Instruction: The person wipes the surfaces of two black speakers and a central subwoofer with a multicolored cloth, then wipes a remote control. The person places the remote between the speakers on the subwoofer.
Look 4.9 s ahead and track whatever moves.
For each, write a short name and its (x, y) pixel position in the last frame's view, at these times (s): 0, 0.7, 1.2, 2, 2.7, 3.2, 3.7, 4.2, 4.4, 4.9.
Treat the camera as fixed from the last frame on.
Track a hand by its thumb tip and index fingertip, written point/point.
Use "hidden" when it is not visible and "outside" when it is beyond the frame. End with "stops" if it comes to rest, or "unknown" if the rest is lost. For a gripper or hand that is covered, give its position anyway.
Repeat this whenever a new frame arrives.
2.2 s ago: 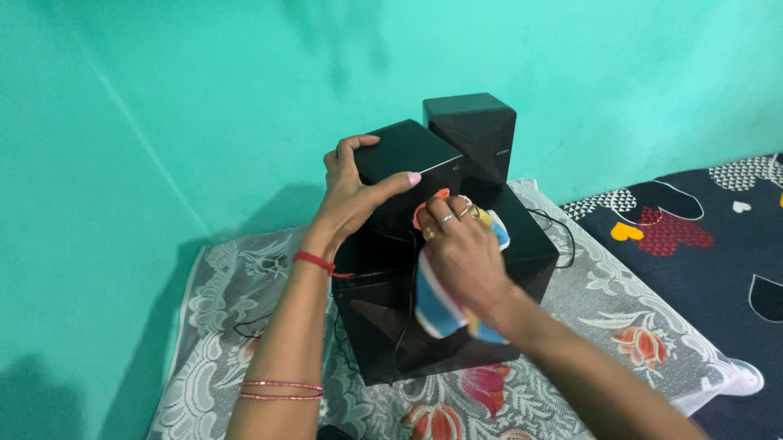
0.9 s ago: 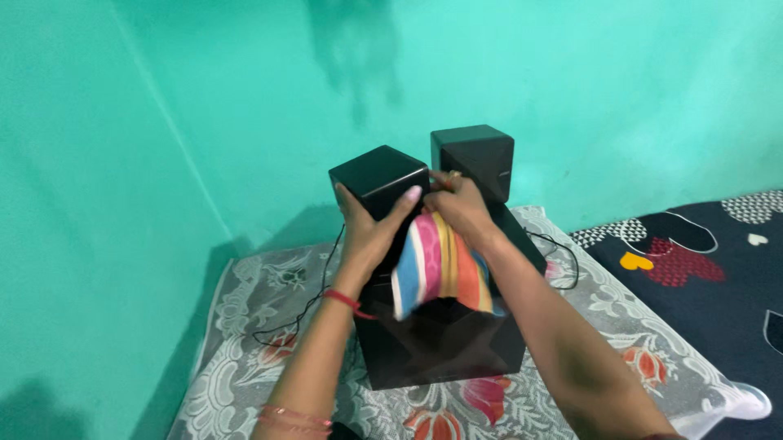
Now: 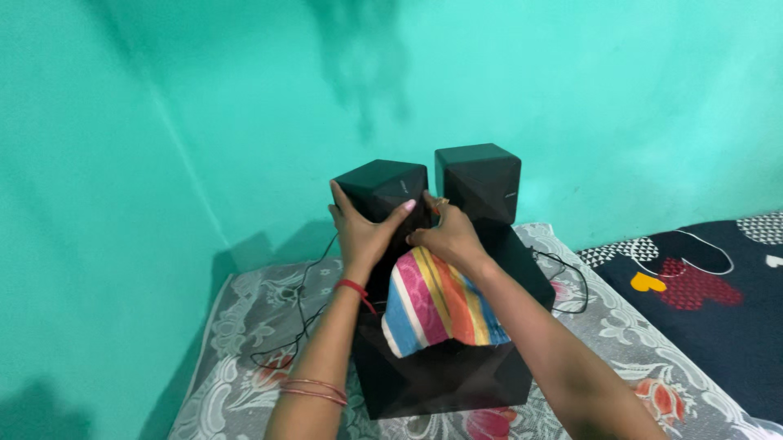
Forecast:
small black speaker: (384, 214) (376, 202) (389, 199) (395, 202) (387, 220) stops
small black speaker: (480, 186) (471, 186) (465, 186) (468, 191) (473, 203) stops
multicolored striped cloth: (438, 301) (525, 271) (519, 273) (525, 270) (488, 320) (445, 410) outside outside (426, 425) (538, 266)
black remote control: hidden hidden hidden hidden hidden outside outside outside (357, 396) (558, 425)
left hand: (411, 208)/(327, 182) (372, 205)/(344, 170) (379, 201)/(343, 175) (386, 199)/(343, 157) (424, 284)/(393, 231) (372, 361)/(349, 312) outside (369, 427)/(349, 420) (357, 343)/(348, 330) (471, 242)/(458, 198)
right hand: (411, 238)/(431, 192) (484, 204)/(503, 147) (474, 203)/(490, 150) (484, 198)/(479, 134) (436, 274)/(442, 248) (424, 372)/(418, 334) outside (401, 436)/(391, 404) (416, 385)/(403, 355) (540, 203)/(522, 141)

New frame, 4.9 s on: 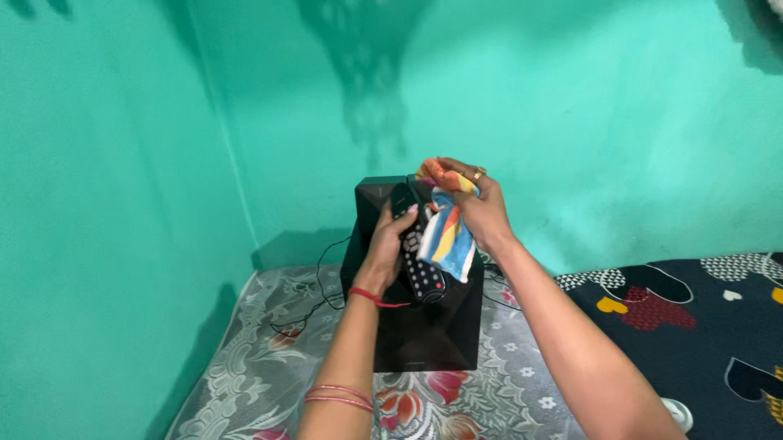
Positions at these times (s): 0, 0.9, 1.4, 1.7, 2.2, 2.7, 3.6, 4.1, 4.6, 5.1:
multicolored striped cloth: (448, 222) (451, 251) (439, 279) (477, 253) (469, 224) (439, 229) (400, 278) (482, 233) (440, 227) (412, 260)
black remote control: (416, 242) (423, 233) (390, 215) (411, 209) (433, 225) (410, 209) (364, 191) (400, 209) (417, 226) (397, 196)
left hand: (414, 208)/(414, 191) (389, 191)/(402, 183) (352, 183)/(348, 187) (367, 184)/(361, 183) (437, 224)/(436, 209) (416, 203)/(410, 193) (360, 185)/(356, 185) (385, 206)/(383, 197) (418, 221)/(418, 212) (394, 204)/(387, 188)
right hand: (448, 191)/(438, 161) (411, 204)/(411, 200) (410, 263)/(413, 235) (446, 229)/(445, 210) (457, 179)/(456, 173) (439, 173)/(438, 175) (393, 234)/(400, 221) (447, 197)/(441, 186) (445, 176)/(446, 170) (417, 204)/(418, 196)

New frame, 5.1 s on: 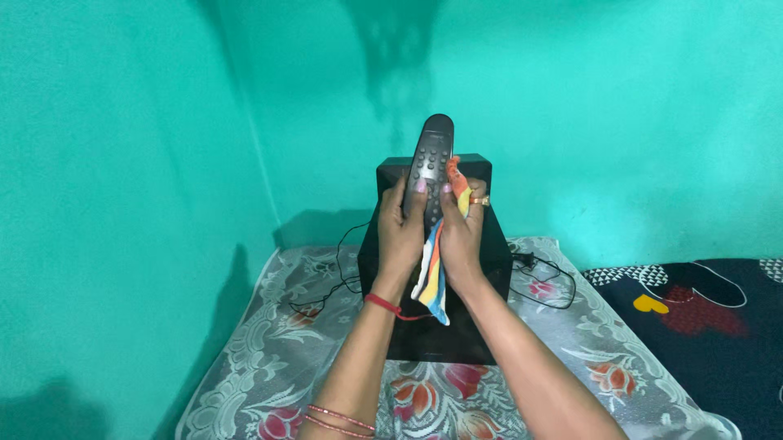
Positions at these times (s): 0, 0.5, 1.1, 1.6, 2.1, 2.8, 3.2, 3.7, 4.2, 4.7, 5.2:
multicolored striped cloth: (438, 248) (426, 285) (458, 220) (466, 235) (446, 244) (415, 247) (416, 258) (435, 249) (454, 267) (412, 272) (418, 259)
black remote control: (427, 181) (407, 184) (419, 219) (412, 231) (415, 224) (393, 210) (398, 214) (405, 200) (394, 191) (389, 191) (385, 194)
left hand: (422, 187)/(416, 170) (400, 178)/(411, 168) (396, 188)/(423, 190) (392, 194)/(426, 206) (390, 188)/(419, 179) (370, 193)/(410, 182) (378, 192)/(400, 172) (381, 172)/(419, 171) (365, 167)/(402, 180) (355, 180)/(367, 151) (348, 181)/(382, 169)
right hand: (447, 188)/(448, 181) (417, 237)/(424, 228) (448, 163)/(448, 131) (439, 198)/(423, 187) (426, 197)/(406, 181) (399, 224)/(401, 205) (417, 197)/(419, 198) (410, 194)/(412, 180) (421, 231)/(415, 221) (412, 217)/(408, 211) (410, 223)/(407, 209)

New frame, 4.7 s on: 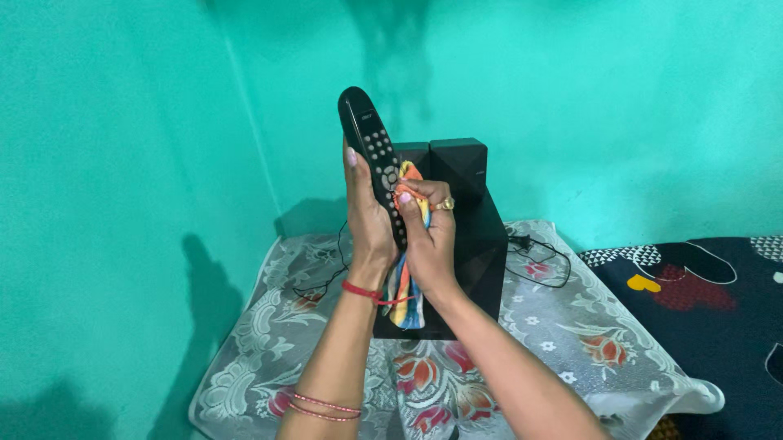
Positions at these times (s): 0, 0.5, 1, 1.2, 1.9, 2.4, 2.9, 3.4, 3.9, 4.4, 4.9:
multicolored striped cloth: (407, 251) (412, 238) (444, 264) (423, 241) (406, 257) (438, 261) (428, 211) (403, 246) (467, 225) (483, 186) (463, 197)
black remote control: (383, 171) (379, 175) (360, 181) (372, 182) (368, 177) (370, 201) (403, 218) (368, 182) (403, 174) (442, 181) (436, 190)
left hand: (348, 160)/(360, 132) (341, 162)/(375, 150) (318, 163)/(358, 161) (334, 162)/(372, 160) (324, 171)/(371, 165) (333, 182)/(378, 180) (379, 176)/(398, 164) (347, 162)/(382, 172) (380, 147)/(356, 137) (456, 188)/(436, 205) (439, 171)/(426, 169)
right hand: (406, 196)/(402, 191) (403, 202)/(400, 189) (403, 241)/(397, 236) (398, 204)/(392, 192) (407, 220)/(405, 207) (436, 178)/(427, 184) (392, 153)/(385, 151) (369, 225)/(373, 208) (446, 191)/(440, 168) (466, 133)/(466, 121) (468, 128)/(456, 124)

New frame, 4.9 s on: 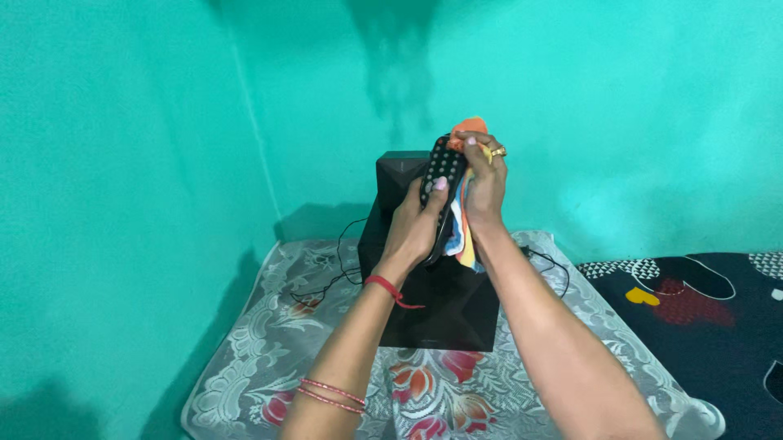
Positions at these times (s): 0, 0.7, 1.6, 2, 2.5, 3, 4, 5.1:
multicolored striped cloth: (465, 205) (431, 249) (417, 243) (423, 192) (413, 258) (429, 326) (470, 244) (494, 253)
black remote control: (439, 198) (400, 181) (402, 193) (417, 222) (384, 199) (395, 209) (451, 220) (434, 212)
left hand: (443, 179)/(430, 177) (396, 168)/(407, 169) (385, 185)/(424, 175) (397, 207)/(426, 194) (369, 189)/(378, 169) (402, 212)/(373, 186) (461, 240)/(438, 181) (431, 235)/(441, 200)
right hand: (471, 140)/(459, 135) (425, 192)/(414, 191) (422, 226)/(413, 187) (410, 161)/(400, 134) (408, 218)/(399, 196) (429, 227)/(410, 231) (477, 170)/(476, 168) (463, 223)/(457, 200)

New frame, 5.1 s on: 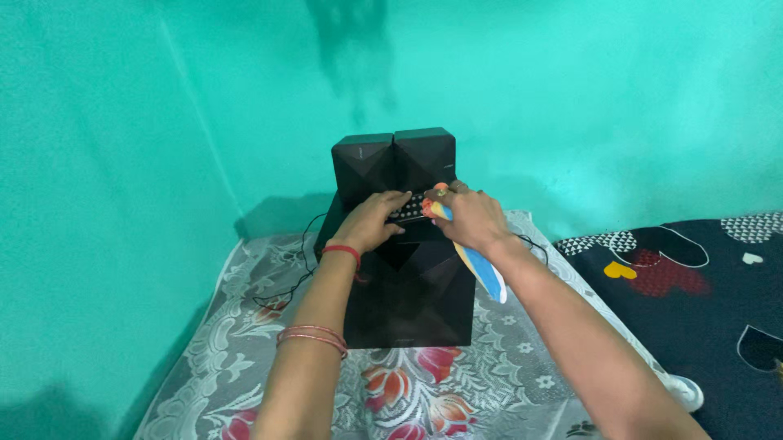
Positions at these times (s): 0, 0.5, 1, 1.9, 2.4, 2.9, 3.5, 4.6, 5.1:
multicolored striped cloth: (471, 248) (477, 244) (499, 238) (518, 268) (501, 305) stops
black remote control: (401, 208) (398, 206) (397, 208) (395, 223) stops
left hand: (401, 234)/(410, 194) (396, 228)/(407, 192) (398, 228)/(409, 196) (429, 233)/(432, 208) (438, 228)/(426, 212) (387, 201)/(367, 172) (363, 219)/(345, 186) (383, 212)/(363, 180) (384, 211)/(367, 178)
right hand: (435, 220)/(426, 194) (458, 222)/(441, 193) (464, 204)/(459, 184) (498, 234)/(488, 219) (509, 267)/(508, 250) (476, 181)/(474, 162) (397, 211)/(408, 181) (399, 212)/(411, 181) (402, 211)/(413, 177)

